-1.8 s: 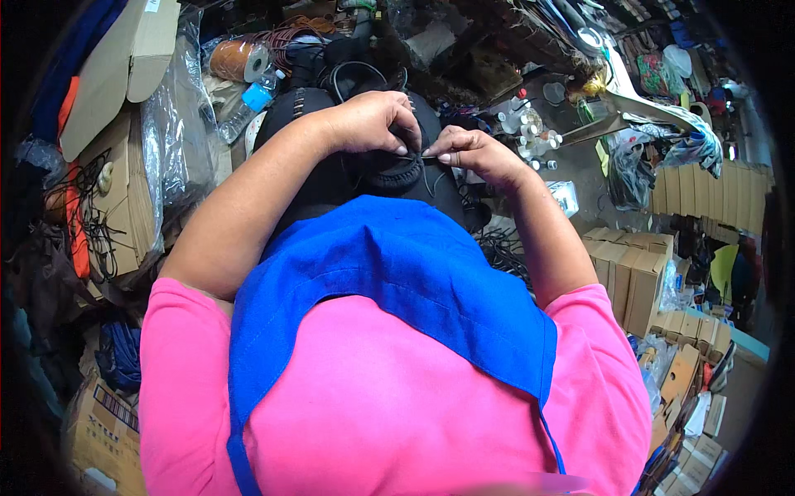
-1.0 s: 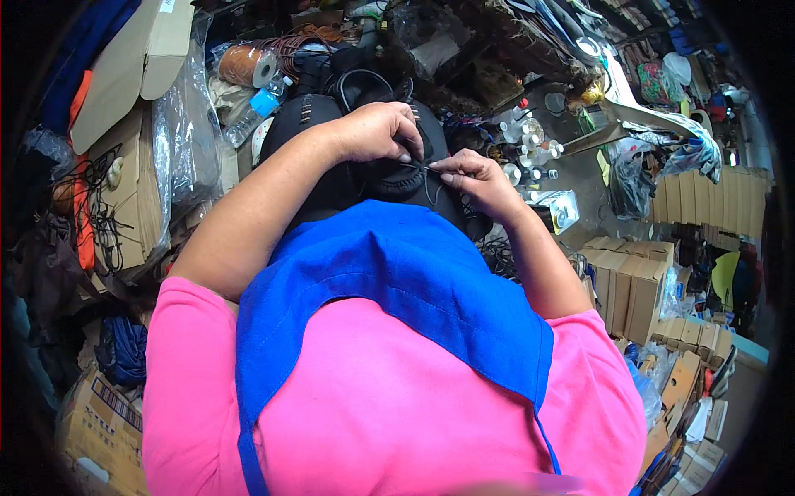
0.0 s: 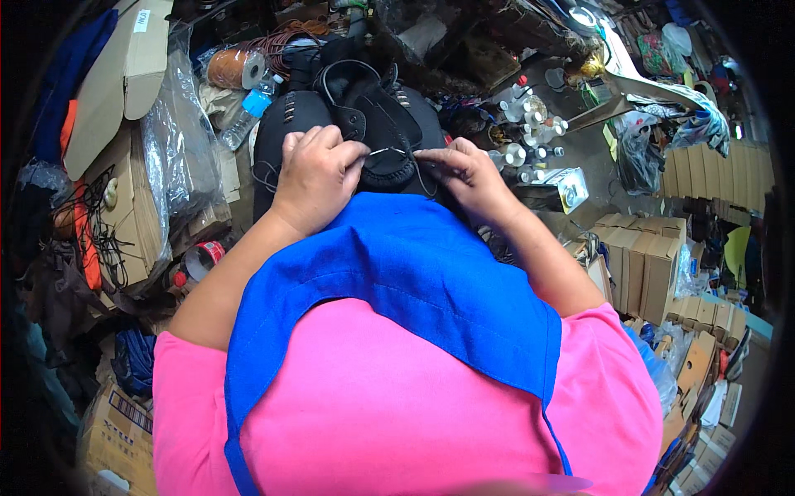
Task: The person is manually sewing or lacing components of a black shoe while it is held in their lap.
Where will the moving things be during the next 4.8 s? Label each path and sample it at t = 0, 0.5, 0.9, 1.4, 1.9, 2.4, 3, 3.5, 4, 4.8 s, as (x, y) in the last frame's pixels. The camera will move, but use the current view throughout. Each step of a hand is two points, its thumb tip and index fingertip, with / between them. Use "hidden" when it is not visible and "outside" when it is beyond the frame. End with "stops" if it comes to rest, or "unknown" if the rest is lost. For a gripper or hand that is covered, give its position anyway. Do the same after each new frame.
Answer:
left hand: (352, 161)/(364, 153) (364, 156)/(380, 148) (371, 157)/(385, 149) (369, 162)/(387, 155) (364, 162)/(391, 157) (369, 159)/(389, 149) (368, 153)/(384, 144) (370, 161)/(379, 156) (357, 157)/(380, 156) (379, 163)/(384, 154)

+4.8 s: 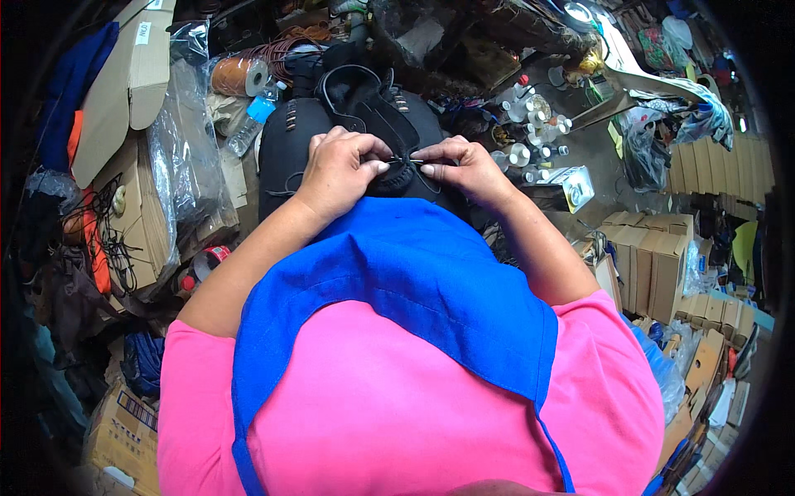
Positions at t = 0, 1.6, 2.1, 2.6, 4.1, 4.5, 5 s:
left hand: (381, 168)/(385, 159) (382, 165)/(383, 160) (253, 176)/(264, 166) (276, 182)/(288, 192) (387, 164)/(403, 157) (382, 168)/(406, 159) (387, 161)/(399, 148)
right hand: (424, 175)/(413, 159) (438, 162)/(431, 153) (491, 157)/(485, 152) (474, 126)/(453, 149) (424, 173)/(417, 164) (435, 172)/(420, 167) (423, 168)/(412, 162)

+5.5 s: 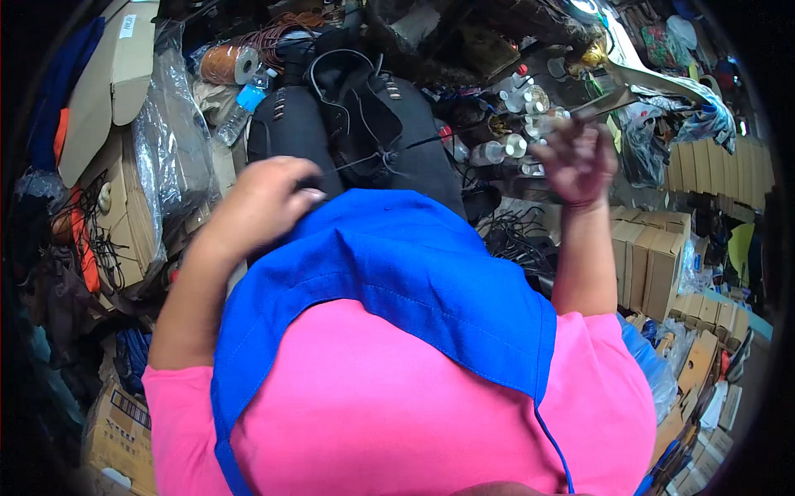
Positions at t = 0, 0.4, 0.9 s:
left hand: (308, 190)/(306, 172) (241, 66)/(255, 105) (197, 74)/(215, 97)
right hand: (595, 131)/(562, 102) (491, 178)/(493, 178) (544, 183)/(532, 185)

